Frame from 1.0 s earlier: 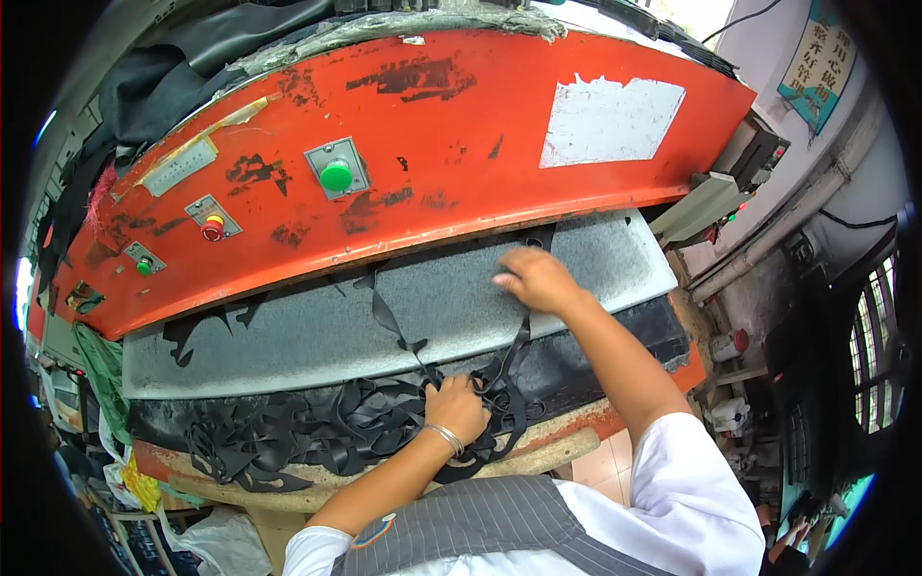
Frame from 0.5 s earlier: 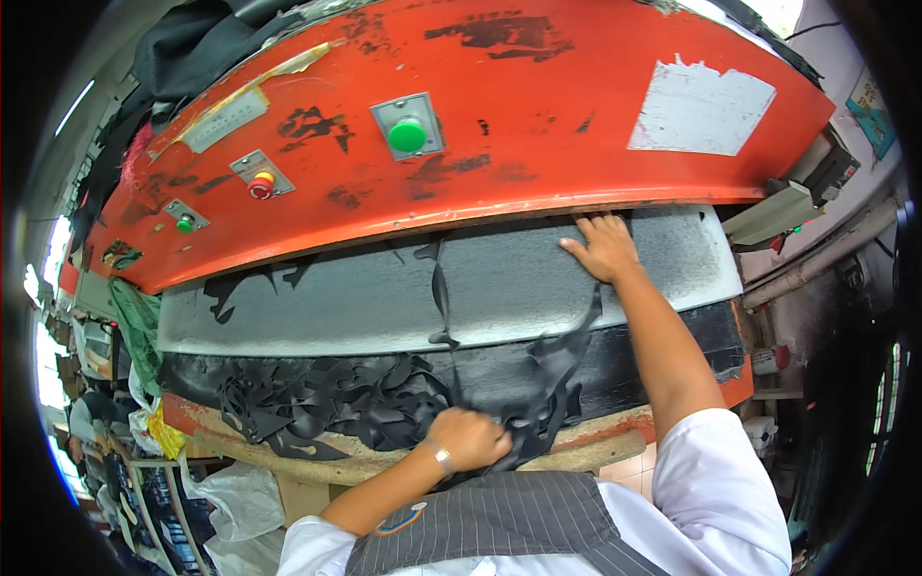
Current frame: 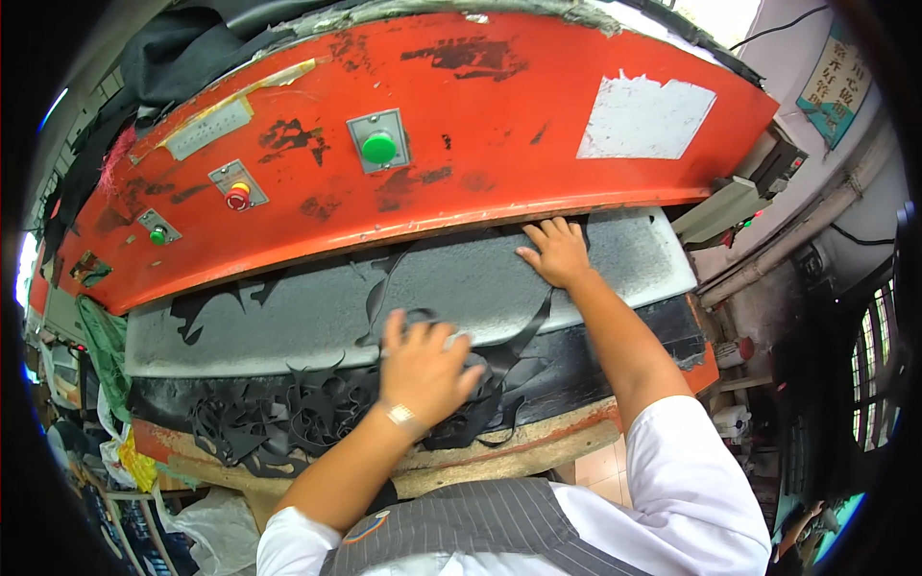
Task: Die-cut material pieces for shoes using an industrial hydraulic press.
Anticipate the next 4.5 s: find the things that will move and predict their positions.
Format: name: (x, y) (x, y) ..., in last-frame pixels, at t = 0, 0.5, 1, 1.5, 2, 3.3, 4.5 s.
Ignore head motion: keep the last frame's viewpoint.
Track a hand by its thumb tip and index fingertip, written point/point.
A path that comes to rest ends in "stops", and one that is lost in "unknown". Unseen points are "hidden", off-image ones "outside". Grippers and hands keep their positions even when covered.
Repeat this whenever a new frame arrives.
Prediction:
bunch of black scrap strips: (343, 409) (342, 409) (307, 419) (281, 418) (270, 419) (224, 399) hidden
left hand: (477, 374)/(465, 339) (547, 325)/(529, 334) (419, 296)/(393, 291) (411, 306)/(394, 300) (415, 322)/(408, 308) (253, 415)/(256, 392) (115, 431)/(114, 422)
right hand: (520, 251)/(531, 226) (521, 242)/(540, 217) (461, 278)/(470, 242) (399, 267)/(412, 239) (413, 257)/(438, 224) (258, 447)/(264, 386) (134, 403)/(135, 394)

